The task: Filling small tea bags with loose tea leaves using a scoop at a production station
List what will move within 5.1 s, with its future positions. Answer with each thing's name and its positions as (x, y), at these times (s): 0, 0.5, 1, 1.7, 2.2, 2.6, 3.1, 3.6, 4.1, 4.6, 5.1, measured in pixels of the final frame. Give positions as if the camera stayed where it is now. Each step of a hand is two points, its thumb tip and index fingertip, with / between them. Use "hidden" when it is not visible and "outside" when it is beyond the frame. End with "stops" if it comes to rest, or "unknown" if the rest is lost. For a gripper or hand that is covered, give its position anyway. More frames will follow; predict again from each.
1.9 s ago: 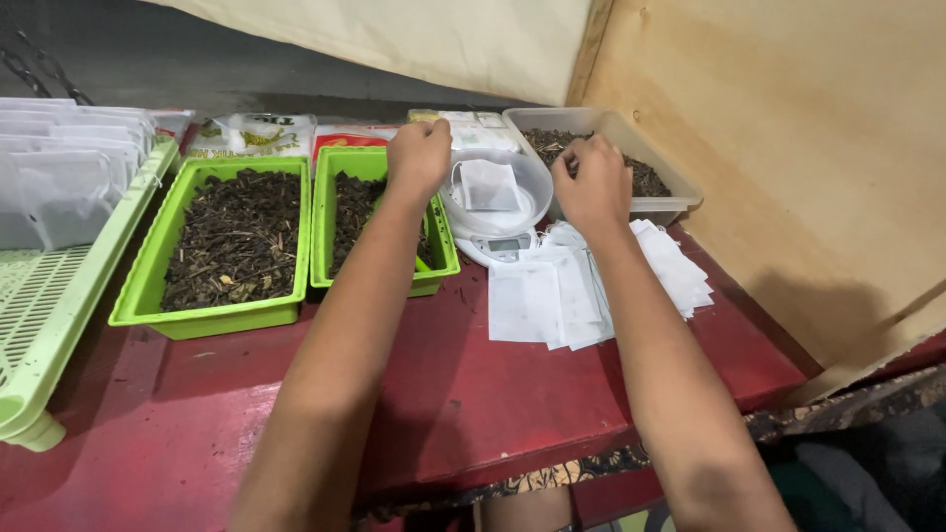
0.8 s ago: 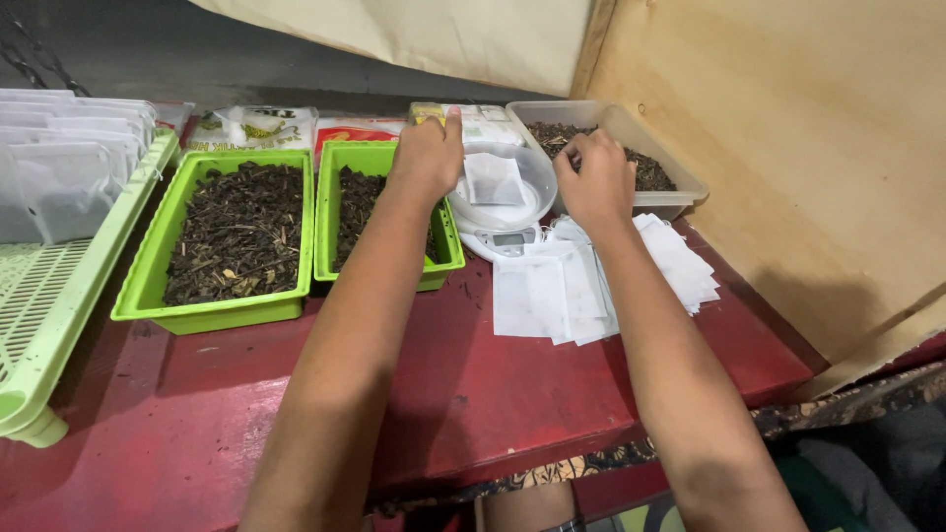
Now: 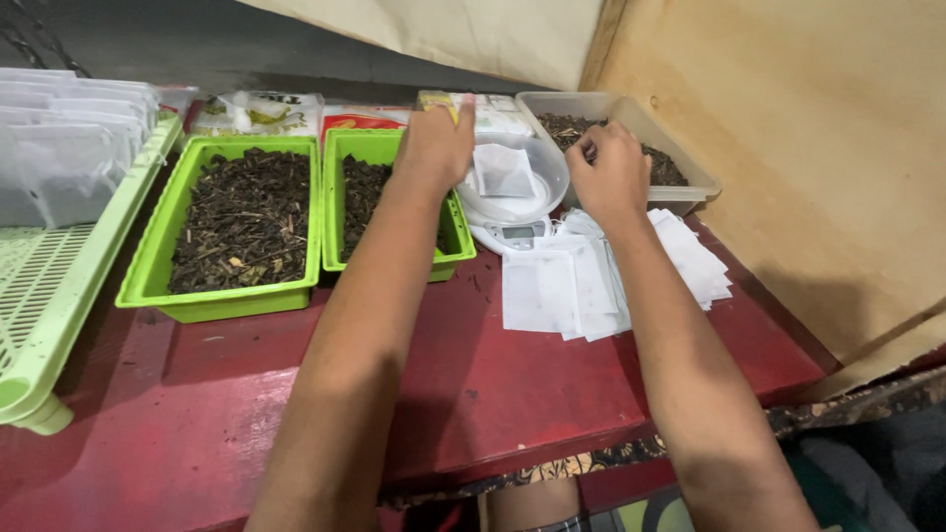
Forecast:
left hand: (472, 96)/(450, 130) (466, 135)/(458, 144) (454, 144)/(451, 135) (463, 145)/(459, 136) (467, 142)/(457, 141) (472, 146)/(459, 145) (476, 148)/(462, 147) (479, 148)/(462, 144) (489, 144)/(468, 141) (484, 152)/(474, 143) (486, 156)/(468, 147)
right hand: (581, 148)/(580, 160) (586, 140)/(587, 148) (583, 137)/(584, 145) (565, 137)/(573, 162) (568, 130)/(575, 157) (568, 127)/(570, 150) (563, 124)/(564, 150) (555, 125)/(557, 153) (550, 119)/(541, 159) (539, 123)/(537, 179) (533, 126)/(533, 176)

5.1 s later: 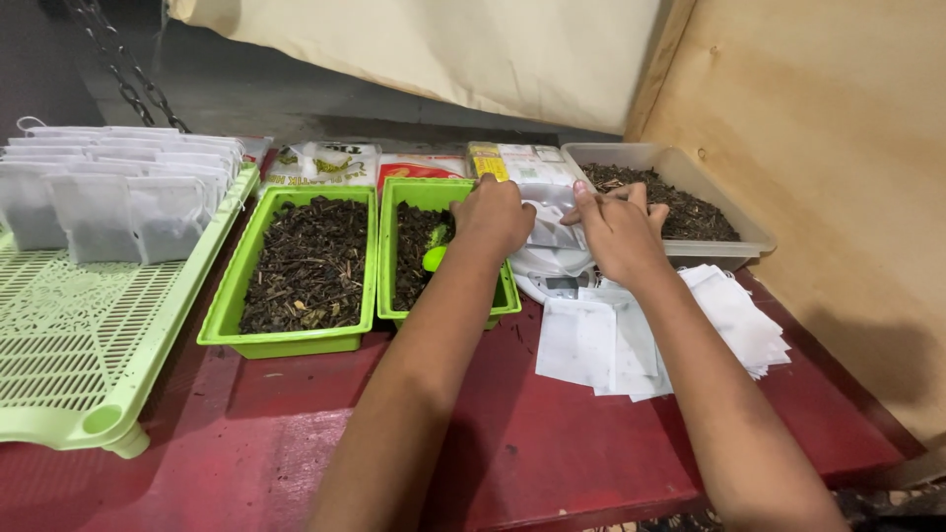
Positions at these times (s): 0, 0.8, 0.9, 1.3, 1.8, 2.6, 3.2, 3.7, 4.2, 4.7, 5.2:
filled white tea bag: (553, 228) (553, 228) (553, 228) (553, 228) (552, 224) (554, 169) (358, 203) (18, 203) (5, 228) outside (15, 221)
left hand: (528, 208)/(510, 198) (530, 209)/(515, 203) (528, 209)/(514, 204) (528, 211)/(516, 203) (530, 210)/(517, 195) (532, 146)/(527, 134) (331, 185)/(330, 160) outside outside outside (156, 181)/(138, 171)
right hand: (575, 184)/(574, 230) (566, 187)/(575, 239) (568, 184)/(575, 237) (567, 185)/(576, 236) (570, 189)/(578, 227) (579, 176)/(607, 146) (391, 198)/(386, 171) (79, 204)/(90, 204) (34, 207)/(18, 181) outside (406, 207)/(413, 201)

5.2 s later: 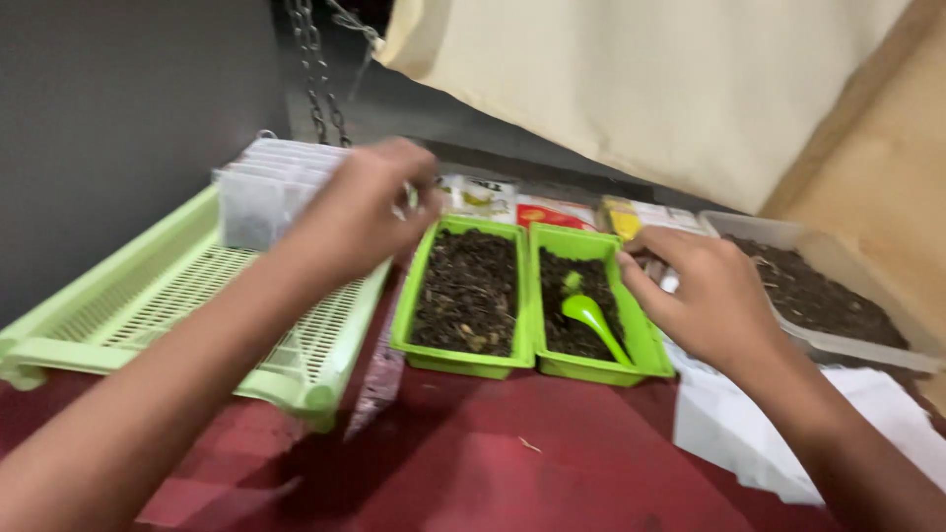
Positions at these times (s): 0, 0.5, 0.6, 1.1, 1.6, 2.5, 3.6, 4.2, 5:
white drawstring tea bag: hidden hidden hidden (925, 442) outside (669, 340) (668, 326) (666, 334) (593, 285)
left hand: (430, 213)/(421, 205) (764, 389)/(765, 375) (796, 392)/(793, 381) (853, 375)/(857, 378) (883, 354)/(909, 343) (647, 318)/(656, 315) (672, 379)/(679, 274) (658, 381)/(678, 290) (575, 263)/(593, 261)
right hand: (626, 265)/(628, 259) (827, 305)/(840, 309) (844, 307)/(858, 310) (919, 367)/(905, 372) outside (689, 359)/(673, 325) (694, 343)/(683, 338) (714, 333)/(702, 334) (630, 295)/(619, 282)

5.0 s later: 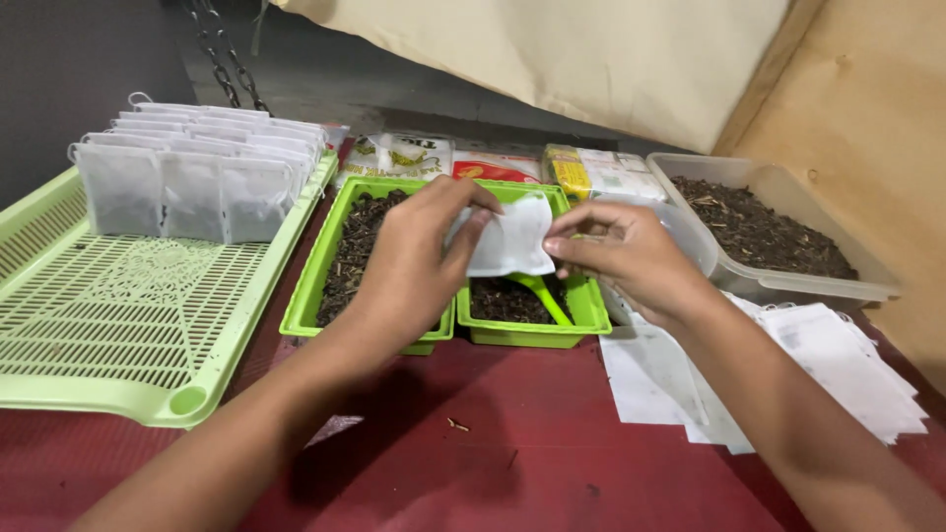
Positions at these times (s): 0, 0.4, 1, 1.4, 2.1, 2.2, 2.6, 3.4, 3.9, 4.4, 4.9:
white drawstring tea bag: (510, 238) (513, 249) (517, 263) (522, 265) (499, 243) (496, 239) (499, 235) (495, 237) (498, 238) (487, 229) (486, 229)
green plastic scoop: (535, 285) (535, 285) (535, 285) (535, 285) (535, 285) (535, 285) (526, 273) (535, 225) (554, 248) (563, 274) (545, 275)
left hand: (479, 212)/(500, 208) (521, 304)/(537, 216) (502, 292)/(527, 227) (521, 301)/(531, 234) (512, 253)/(504, 228) (507, 249)/(501, 229) (506, 245)/(502, 226) (504, 247)/(496, 227) (509, 247)/(498, 225) (500, 233)/(486, 219) (497, 231)/(484, 228)
right hand: (556, 247)/(545, 233) (547, 261)/(540, 244) (539, 271)/(530, 258) (540, 269)/(537, 252) (547, 277)/(541, 236) (544, 277)/(542, 251) (541, 304)/(556, 280) (549, 205)/(543, 208) (579, 223)/(562, 230) (573, 253)/(579, 253) (550, 266)/(546, 260)

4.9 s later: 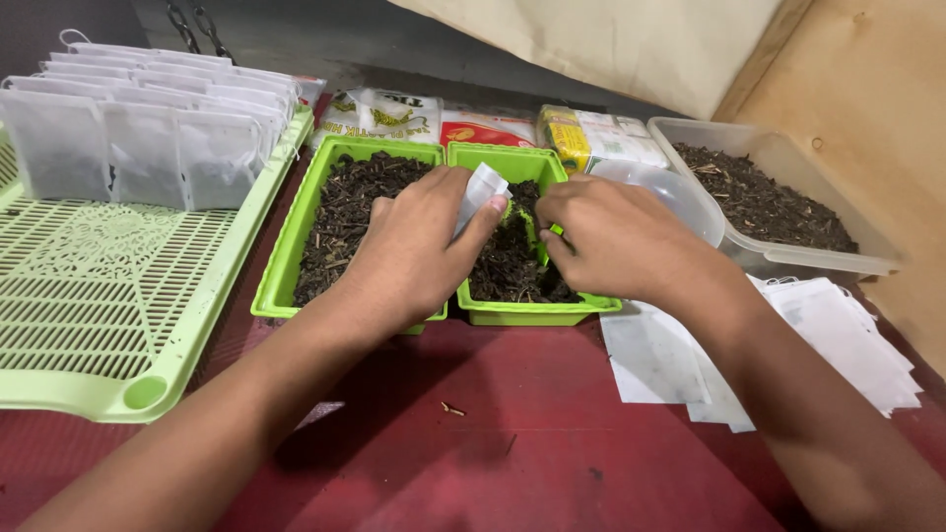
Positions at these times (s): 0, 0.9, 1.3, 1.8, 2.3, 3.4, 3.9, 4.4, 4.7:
white drawstring tea bag: (480, 197) (483, 197) (484, 195) (483, 196) (477, 190) (505, 226) (505, 230) stops
green plastic scoop: (544, 248) (541, 252) (542, 255) (545, 256) (515, 244) (564, 201) (554, 209) (546, 214) (541, 206)
left hand: (494, 199)/(477, 196) (499, 199)/(479, 193) (495, 200)/(481, 193) (500, 198)/(482, 193) (491, 193)/(475, 192) (522, 244)/(511, 196) (528, 248)/(520, 214) (527, 253)/(515, 209) (534, 282)/(517, 205)
right hand: (549, 239)/(544, 231) (540, 245)/(540, 241) (534, 246)/(548, 249) (528, 247)/(552, 256) (548, 208)/(536, 220) (602, 172)/(599, 183) (582, 178)/(574, 189) (565, 185)/(563, 198) (558, 186)/(560, 198)

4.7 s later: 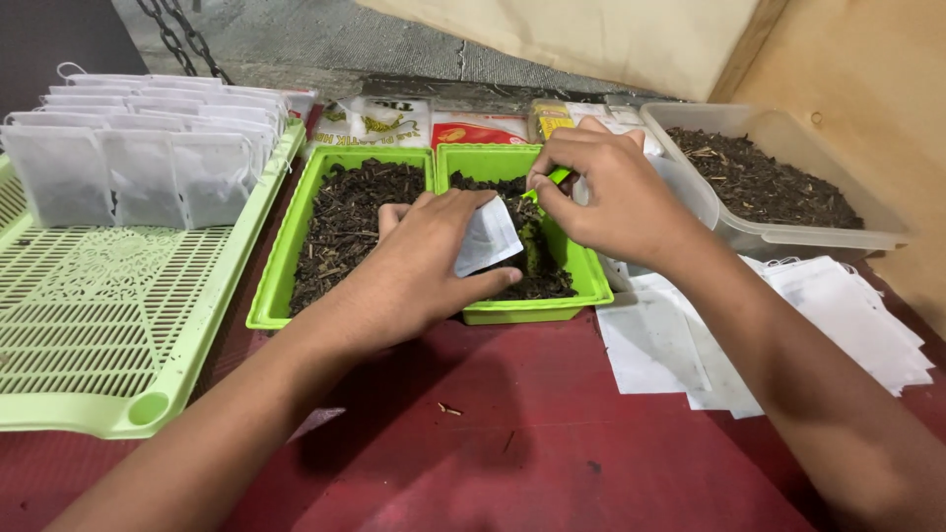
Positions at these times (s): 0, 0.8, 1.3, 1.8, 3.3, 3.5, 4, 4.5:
white drawstring tea bag: (486, 236) (470, 220) (472, 218) (459, 206) (464, 190) (475, 191) (467, 198) (484, 182)
green plastic scoop: (522, 204) (495, 181) (487, 184) (472, 174) (524, 230) (522, 233) (526, 225) (535, 235)
left hand: (520, 279)/(500, 204) (500, 258)/(480, 165) (509, 257)/(471, 192) (484, 228)/(458, 195) (467, 174)/(437, 177) (459, 175)/(433, 180) (461, 170)/(433, 179) (492, 193)/(452, 173)
right hand: (539, 182)/(542, 194) (515, 160)/(527, 176) (484, 167)/(518, 182) (483, 162)/(494, 169) (491, 181)/(496, 191) (511, 163)/(524, 177) (509, 164)/(516, 173) (507, 171)/(490, 160)

